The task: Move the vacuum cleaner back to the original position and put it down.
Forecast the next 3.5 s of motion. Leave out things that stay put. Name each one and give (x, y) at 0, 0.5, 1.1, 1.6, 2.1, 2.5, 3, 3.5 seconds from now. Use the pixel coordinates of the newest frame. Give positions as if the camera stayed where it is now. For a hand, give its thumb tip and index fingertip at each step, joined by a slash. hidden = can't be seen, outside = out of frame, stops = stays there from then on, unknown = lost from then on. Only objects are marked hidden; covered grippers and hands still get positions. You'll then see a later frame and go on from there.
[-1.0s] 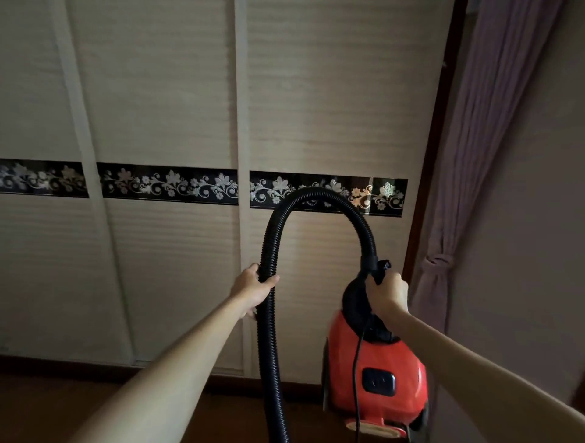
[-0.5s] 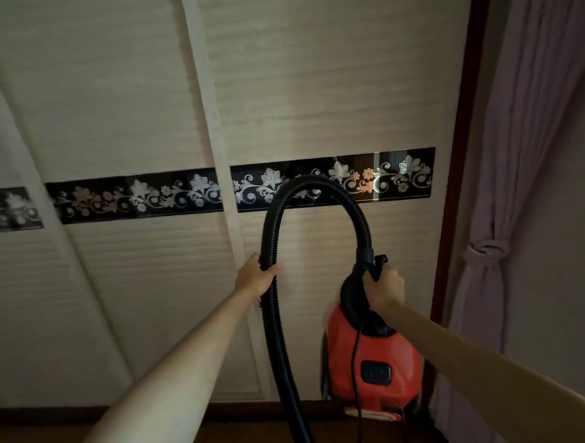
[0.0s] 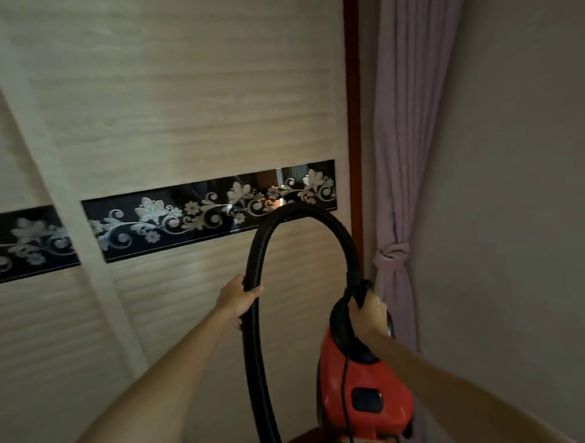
red vacuum cleaner with black hose: (364, 373) (403, 379) outside outside outside outside outside outside
left hand: (262, 287)/(252, 286) (336, 288)/(332, 286) (387, 333)/(387, 329) (380, 386)/(378, 379) (373, 432)/(372, 421) outside/(372, 428) outside outside
right hand: (356, 299)/(357, 304) (415, 319)/(421, 320) (439, 407)/(453, 416) outside outside outside outside outside

